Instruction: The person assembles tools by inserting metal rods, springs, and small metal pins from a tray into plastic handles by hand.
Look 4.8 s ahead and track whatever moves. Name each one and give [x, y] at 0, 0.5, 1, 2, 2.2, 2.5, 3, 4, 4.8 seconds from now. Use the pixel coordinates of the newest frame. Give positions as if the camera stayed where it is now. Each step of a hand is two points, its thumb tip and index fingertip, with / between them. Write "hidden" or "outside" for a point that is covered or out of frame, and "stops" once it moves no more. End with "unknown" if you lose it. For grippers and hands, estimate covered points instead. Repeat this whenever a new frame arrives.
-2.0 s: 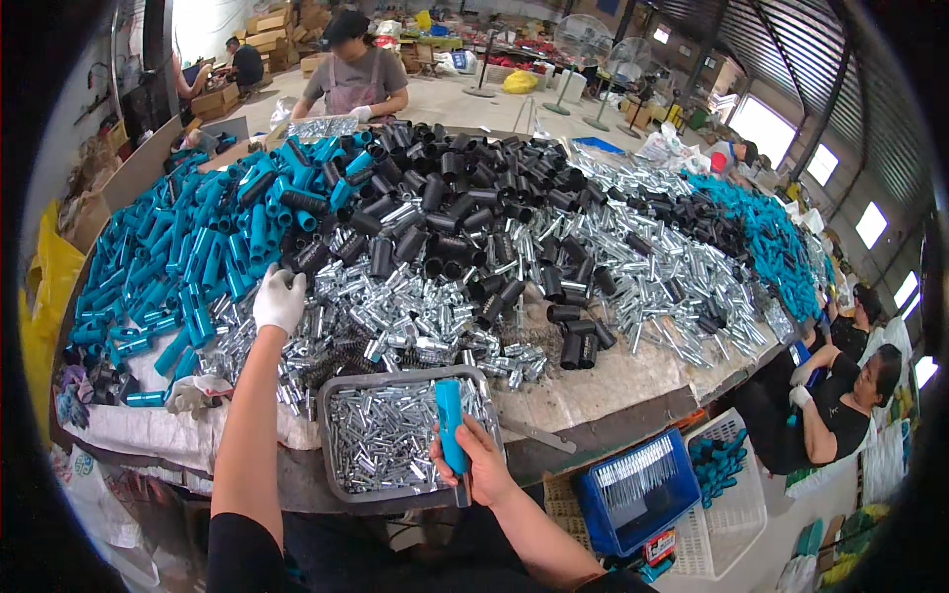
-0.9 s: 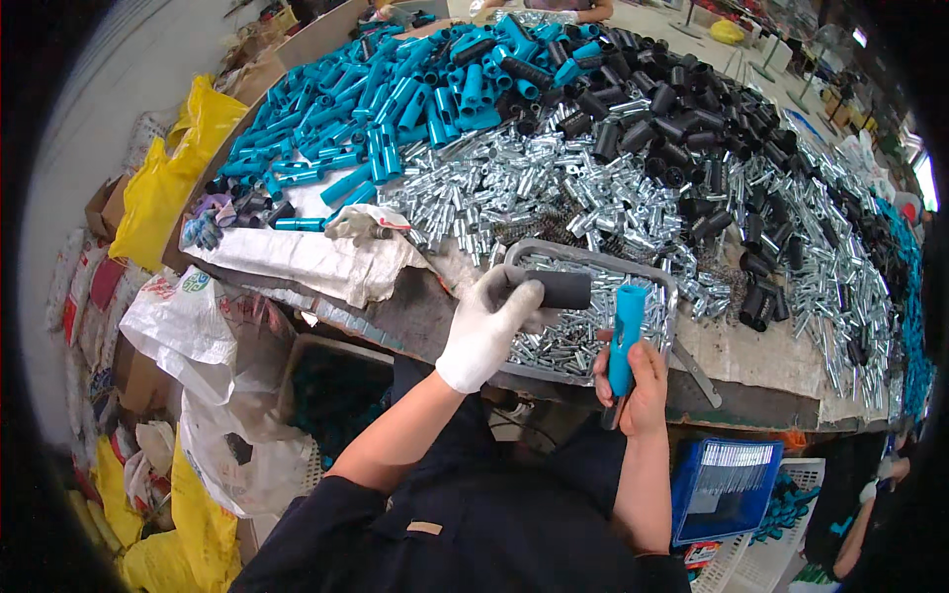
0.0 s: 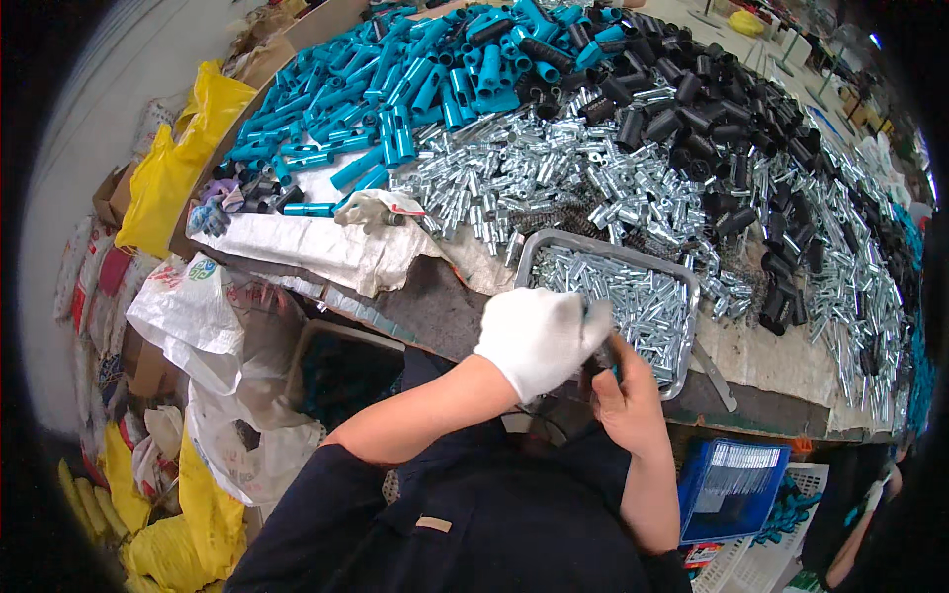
teal tube housing with metal barrel: [608, 363] [632, 360] [618, 364] [626, 366] [624, 360] [623, 373] [609, 400] [651, 402] [626, 400]
black plastic sleeve: [599, 341] [634, 321] [613, 340] [628, 340] [627, 333] [621, 345] [607, 361] [654, 364] [623, 360]
coil spring: hidden [514, 200] [605, 297] [626, 302] [625, 294] [617, 306] hidden hidden hidden
teal and black pistol grip: hidden hidden hidden [543, 83] [623, 127] [621, 192] [635, 240] [633, 255] [599, 285]
left hand: [583, 328]/[579, 318] [521, 203]/[510, 195] [608, 298]/[597, 286] [546, 105]/[527, 91] [622, 161]/[600, 105] [633, 207]/[614, 151] [635, 260]/[626, 223] [602, 202]/[625, 213] [608, 268]/[632, 247]
right hand: [591, 362]/[582, 355] [640, 325]/[616, 321] [613, 349]/[604, 341] [627, 347]/[616, 338] [625, 344]/[614, 337] [624, 355]/[611, 340] [619, 368]/[595, 362] [634, 370]/[604, 360] [626, 383]/[603, 371]

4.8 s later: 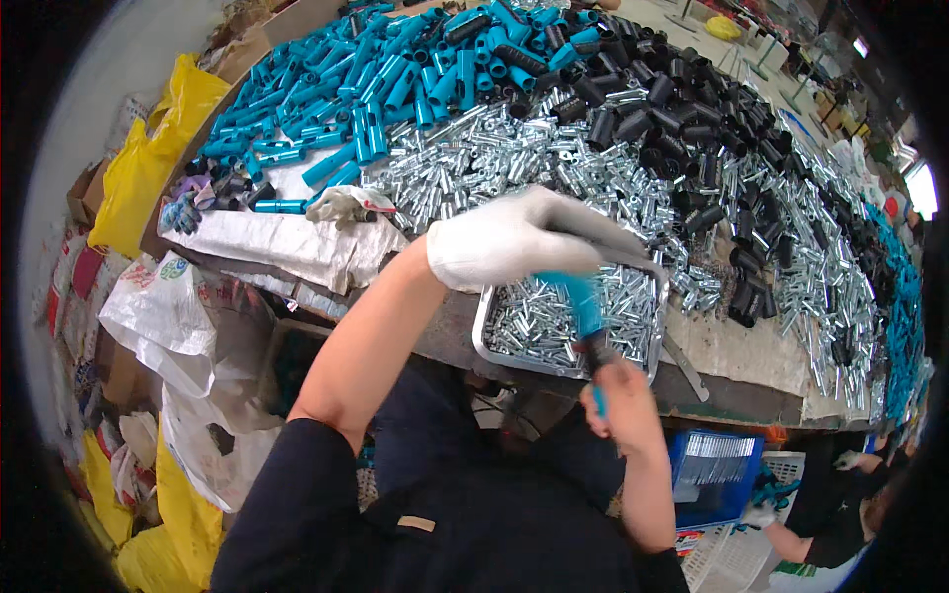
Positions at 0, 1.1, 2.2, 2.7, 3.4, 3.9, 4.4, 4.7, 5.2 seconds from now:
teal tube housing with metal barrel: [599, 391] [649, 379] [668, 384] [671, 380] [677, 380] [649, 424] [531, 412] [531, 399] hidden
black plastic sleeve: [595, 353] [702, 394] [709, 395] [709, 395] [716, 397] [715, 425] [553, 421] [540, 403] hidden
teal and black pistol grip: [571, 279] [745, 401] [737, 396] [737, 405] [749, 408] [792, 424] [589, 440] [562, 415] hidden
threaded metal nozzle: hidden [466, 239] [574, 362] [582, 352] [594, 355] [586, 420] hidden hidden hidden
left hand: [580, 261]/[604, 242] [479, 253]/[458, 235] [577, 367]/[587, 339] [591, 352]/[619, 302] [599, 376]/[628, 298] [576, 427]/[596, 396] [496, 405]/[504, 396] [503, 368]/[504, 355] [502, 377]/[508, 361]
right hand: [599, 374]/[576, 364] [672, 372]/[629, 346] [635, 379]/[633, 356] [641, 368]/[638, 349] [646, 365]/[640, 353] [583, 422]/[592, 409] [577, 445]/[583, 433] [548, 416]/[563, 406] [503, 411]/[517, 399]

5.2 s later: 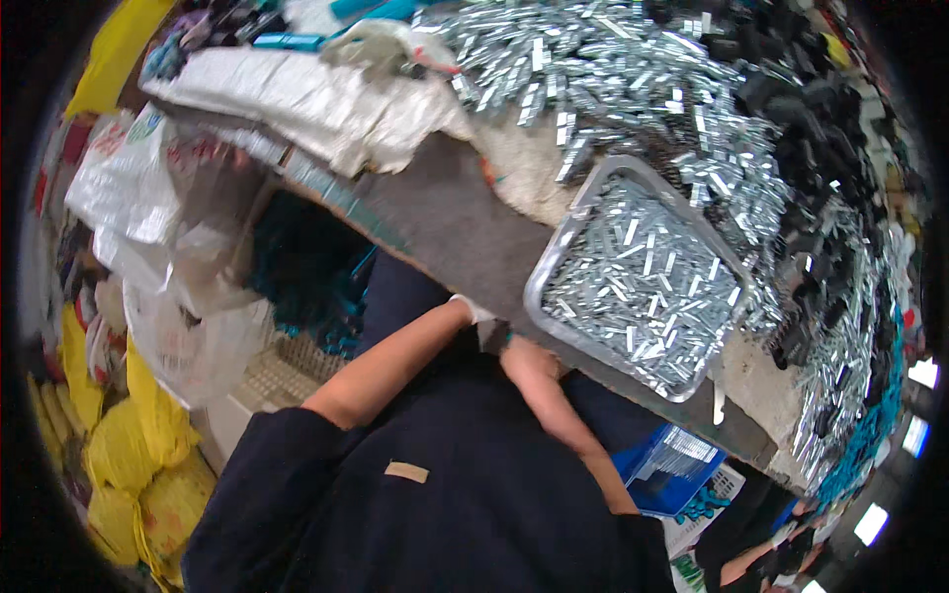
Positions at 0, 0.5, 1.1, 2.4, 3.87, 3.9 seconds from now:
left hand: [516, 298]/[525, 279] [557, 403]/[578, 373] [525, 368]/[540, 344] [271, 244]/[259, 234] [591, 46]/[563, 32] [589, 34]/[559, 21]
right hand: [506, 337]/[523, 325] [531, 373]/[542, 350] [526, 390]/[536, 373] [566, 333]/[541, 328] [775, 370]/[772, 352] [772, 368]/[769, 350]

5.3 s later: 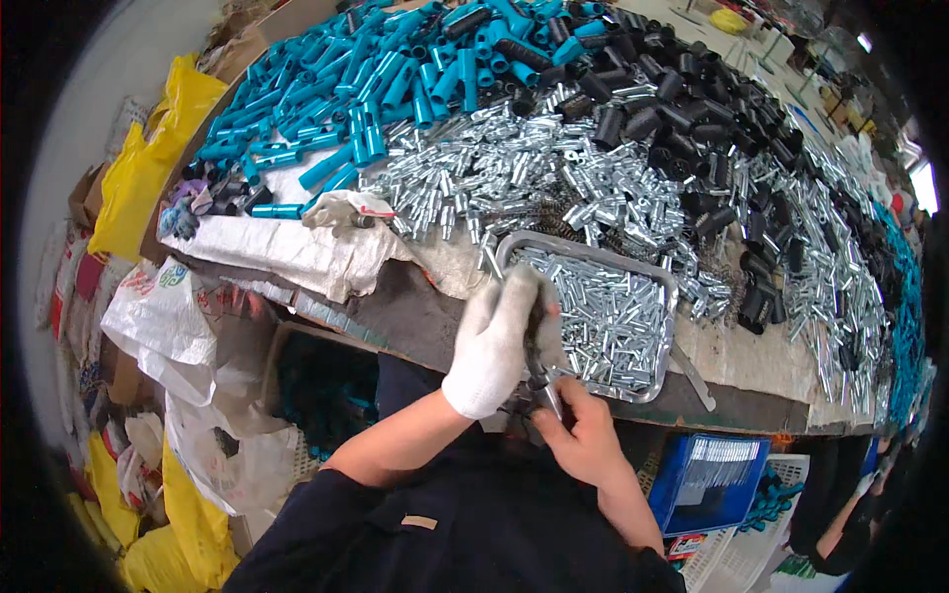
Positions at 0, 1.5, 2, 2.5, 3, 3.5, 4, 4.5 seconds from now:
steel barrel tube: [550, 393] [556, 308] [561, 375] [589, 445] [586, 346] [556, 333] [627, 390] [580, 371]
short metal fitting with spring: hidden [683, 279] [620, 391] [603, 453] [610, 340] [578, 318] [657, 378] [620, 354]
thin metal rod: hidden hidden hidden hidden hidden [694, 461] [694, 422] [638, 368]
left hand: [515, 273]/[540, 311] [553, 328]/[549, 317] [558, 403]/[555, 367] [574, 468]/[626, 410] [591, 369]/[580, 361] [567, 342]/[556, 332] [636, 408]/[628, 395] [595, 387]/[579, 386]
right hand: [542, 412]/[552, 397] [669, 280]/[681, 267] [611, 413]/[623, 386] [579, 458]/[576, 440] [696, 451]/[686, 453] [697, 459]/[700, 463] [715, 423]/[707, 416] [668, 363]/[653, 357]

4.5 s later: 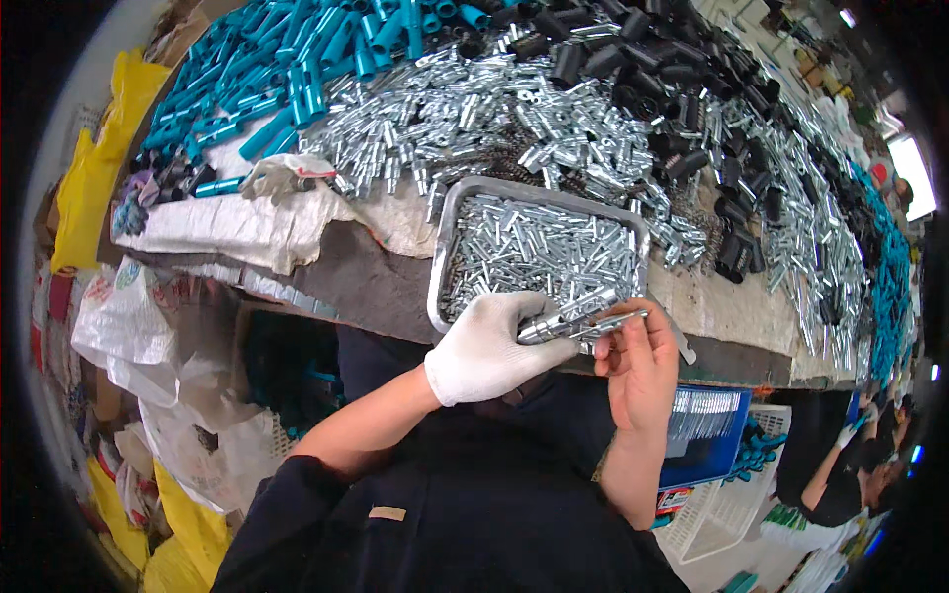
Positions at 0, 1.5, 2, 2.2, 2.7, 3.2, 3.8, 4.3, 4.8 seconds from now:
steel barrel tube: [546, 328] [536, 291] hidden hidden hidden hidden [568, 341] hidden hidden
teal slotted tube housing: hidden hidden [299, 91] [299, 91] [366, 12] [681, 305] [623, 344] [579, 344] [511, 273]
left hand: [564, 345]/[547, 344] [547, 298]/[533, 306] [560, 292]/[542, 305] [558, 295]/[549, 299] [557, 292]/[544, 304] [550, 290]/[538, 295] [548, 341]/[535, 337] [560, 343]/[550, 345] [502, 296]/[503, 274]
right hand: [644, 316]/[627, 309] [691, 272]/[685, 247] [375, 152]/[355, 110] [323, 128]/[318, 103] [397, 7]/[380, 26] [707, 284]/[688, 270] [661, 332]/[652, 325] [616, 325]/[594, 332] [588, 299]/[590, 291]

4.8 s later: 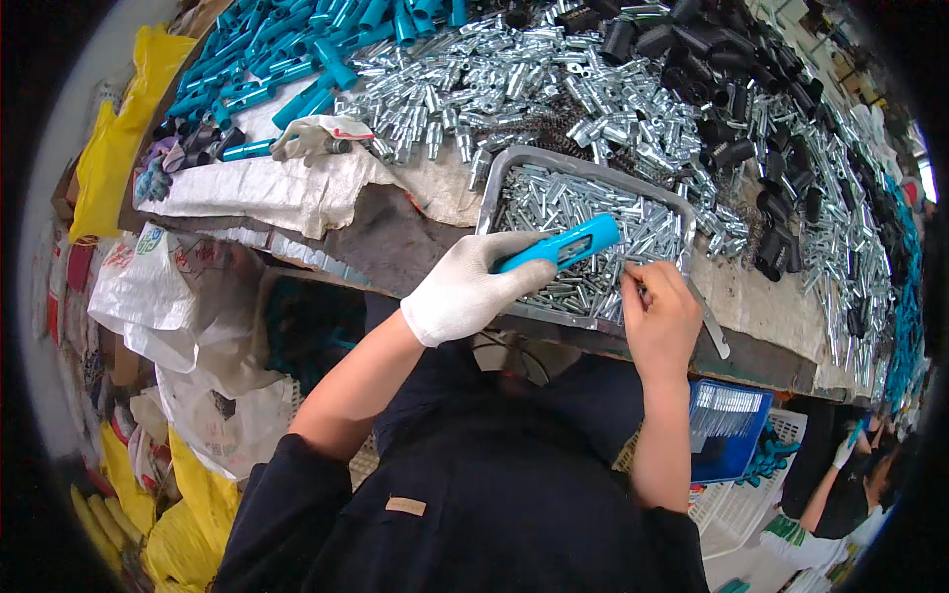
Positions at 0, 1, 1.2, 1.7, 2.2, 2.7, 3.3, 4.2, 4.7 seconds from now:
steel barrel tube: hidden hidden hidden [591, 293] [644, 372] [613, 383] [638, 379] [634, 392] [635, 398]
teal slotted tube housing: [560, 248] [596, 252] [605, 254] [656, 273] [683, 286] [628, 288] [670, 293] [650, 296] [669, 298]
small metal pin: [629, 268] [616, 267] [622, 264] [683, 269] hidden hidden hidden hidden hidden
small metal pin: hidden hidden hidden hidden hidden hidden [590, 261] [593, 249] [660, 298]
left hand: [547, 271]/[547, 248] [587, 282]/[578, 244] [590, 291]/[582, 249] [630, 294]/[625, 261] [575, 258]/[573, 253] [621, 288]/[619, 278] [587, 268]/[588, 256] [593, 258]/[586, 245] [656, 296]/[632, 289]
right hand: [630, 282]/[634, 273] [618, 274]/[630, 274] [620, 274]/[636, 275] [668, 284]/[652, 256] [703, 292]/[674, 259] [653, 293]/[631, 265] [675, 291]/[658, 265] [675, 289]/[626, 268] [688, 291]/[636, 257]

